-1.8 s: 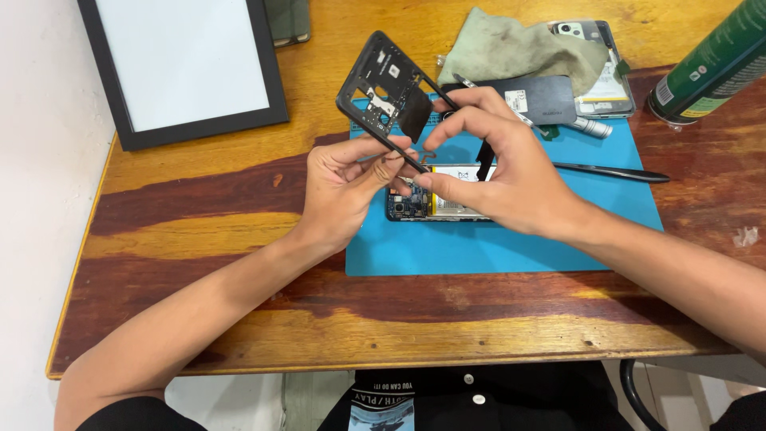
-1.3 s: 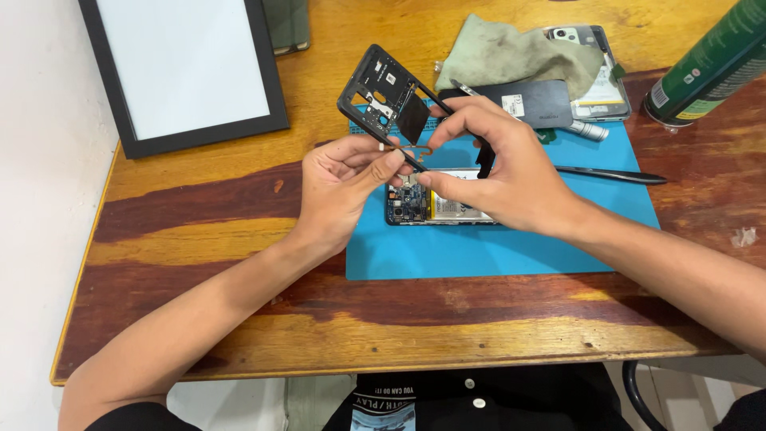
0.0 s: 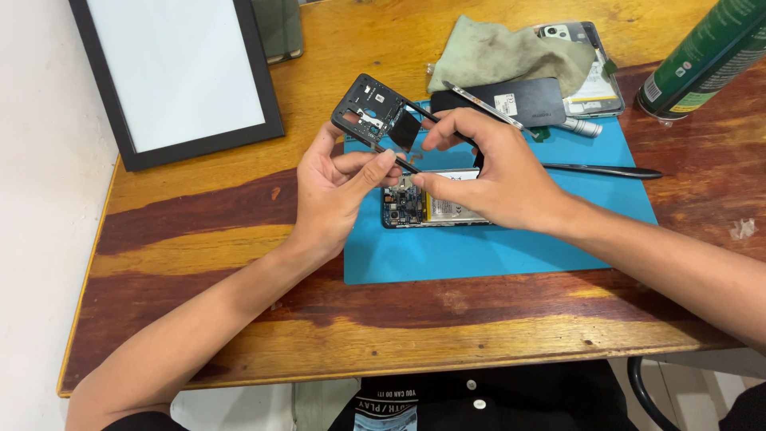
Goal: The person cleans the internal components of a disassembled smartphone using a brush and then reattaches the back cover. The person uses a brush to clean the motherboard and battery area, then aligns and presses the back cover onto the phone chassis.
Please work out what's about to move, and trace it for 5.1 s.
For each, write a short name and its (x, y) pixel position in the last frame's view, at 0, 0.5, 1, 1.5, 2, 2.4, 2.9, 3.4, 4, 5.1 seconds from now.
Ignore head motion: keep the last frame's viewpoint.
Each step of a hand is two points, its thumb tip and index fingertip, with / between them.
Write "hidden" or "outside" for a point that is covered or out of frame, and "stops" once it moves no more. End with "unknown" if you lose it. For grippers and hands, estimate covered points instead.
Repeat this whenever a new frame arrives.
left hand: (383, 156)/(370, 125) (380, 159)/(387, 150) (379, 160)/(388, 155) (379, 162)/(394, 167) (382, 167)/(394, 176) (382, 166)/(394, 165) (381, 170)/(392, 169) (381, 174)/(394, 168) (379, 167)/(396, 165) (375, 168)/(394, 176)
right hand: (420, 187)/(428, 149) (418, 191)/(426, 150) (418, 189)/(425, 152) (420, 192)/(426, 150) (421, 194)/(427, 154) (419, 193)/(426, 153) (419, 197)/(424, 159) (419, 202)/(424, 159) (423, 196)/(415, 161) (423, 200)/(411, 174)

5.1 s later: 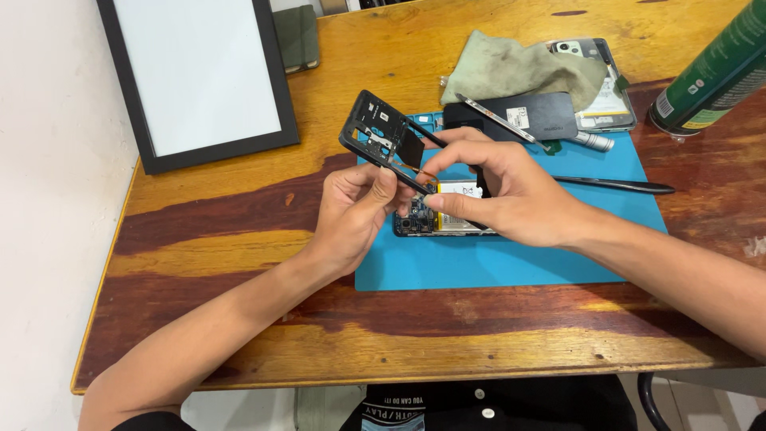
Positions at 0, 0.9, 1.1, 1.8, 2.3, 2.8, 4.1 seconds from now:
black plastic phone midframe: (415, 153) (423, 144) (422, 142) (423, 163) (435, 182) (442, 198) (439, 200)
left hand: (386, 177)/(405, 185) (409, 194)/(415, 179) (406, 191)/(412, 176) (342, 142)/(416, 184) (377, 146)/(419, 207) (398, 167)/(426, 225) (402, 241)/(382, 177)
right hand: (434, 209)/(422, 183) (442, 206)/(410, 158) (441, 202)/(407, 165) (454, 215)/(427, 157) (463, 230)/(446, 201) (464, 243)/(446, 229) (468, 249)/(430, 227)

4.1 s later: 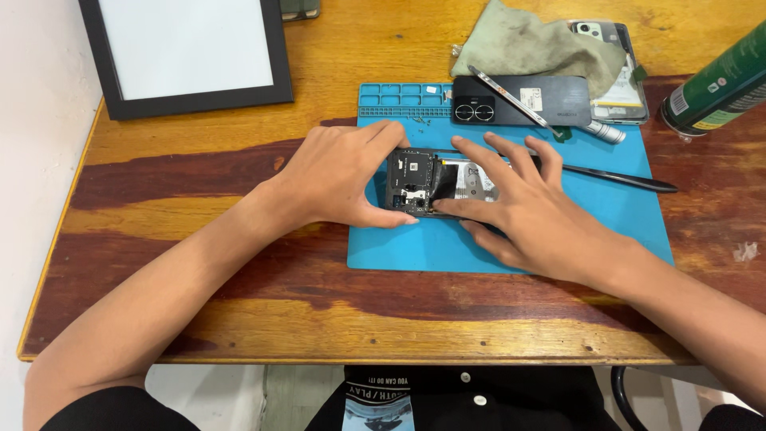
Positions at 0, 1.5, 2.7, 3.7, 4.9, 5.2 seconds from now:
right hand: (477, 238)/(440, 212) (455, 235)/(443, 209) (450, 231)/(443, 209) (449, 229)/(439, 209) (471, 238)/(466, 217) (478, 238)/(463, 217)

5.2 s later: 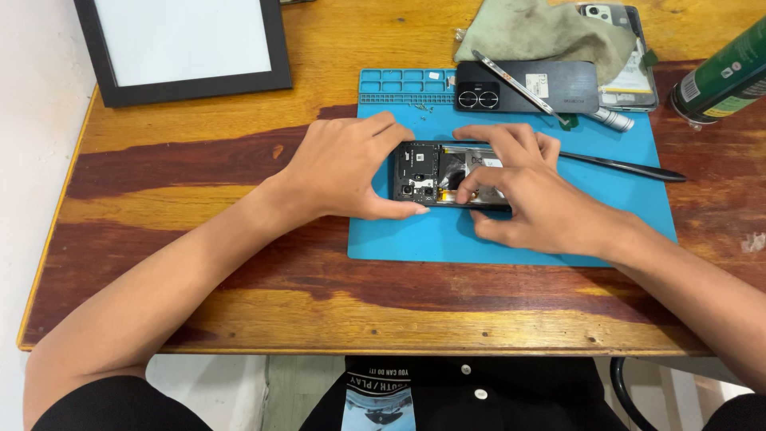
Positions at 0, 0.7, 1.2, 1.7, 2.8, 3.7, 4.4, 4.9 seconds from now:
left hand: (419, 213)/(403, 145) (419, 213)/(414, 146) (420, 212)/(415, 142) (423, 207)/(418, 135) (438, 220)/(442, 169) (442, 215)/(442, 200) stops

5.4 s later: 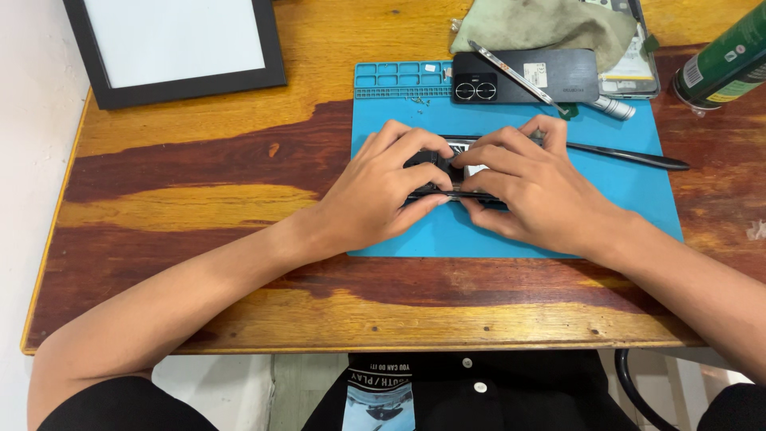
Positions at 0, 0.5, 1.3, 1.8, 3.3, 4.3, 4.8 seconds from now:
left hand: (442, 207)/(441, 191) (443, 207)/(445, 189) (443, 208)/(441, 191) (443, 207)/(442, 189) (442, 209)/(439, 191) (426, 210)/(431, 144) (427, 210)/(429, 142)
right hand: (469, 212)/(465, 195) (469, 212)/(467, 196) (470, 217)/(468, 192) (470, 212)/(463, 201) (468, 215)/(458, 203) stops

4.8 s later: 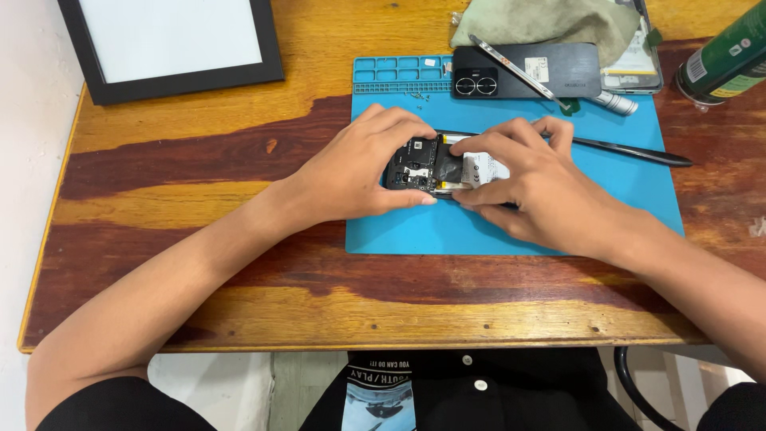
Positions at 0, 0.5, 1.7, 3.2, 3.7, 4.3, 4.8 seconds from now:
black plastic phone midframe: (456, 166) (458, 164) (471, 170) (448, 151) (451, 153) stops
opened smartphone chassis with battery: (464, 166) (464, 166) (476, 171) (453, 152) (456, 153) (461, 152) (463, 150)
left hand: (429, 207)/(431, 139) (432, 209)/(430, 136) (411, 212)/(415, 135) (397, 109)/(438, 106) (393, 113)/(444, 104) (392, 101)/(445, 108) (399, 105)/(443, 113)
right hand: (478, 218)/(460, 206) (483, 213)/(477, 202) (522, 221)/(495, 126) (486, 210)/(473, 136) (473, 210)/(460, 192) (472, 202)/(459, 180) (462, 194)/(458, 172)

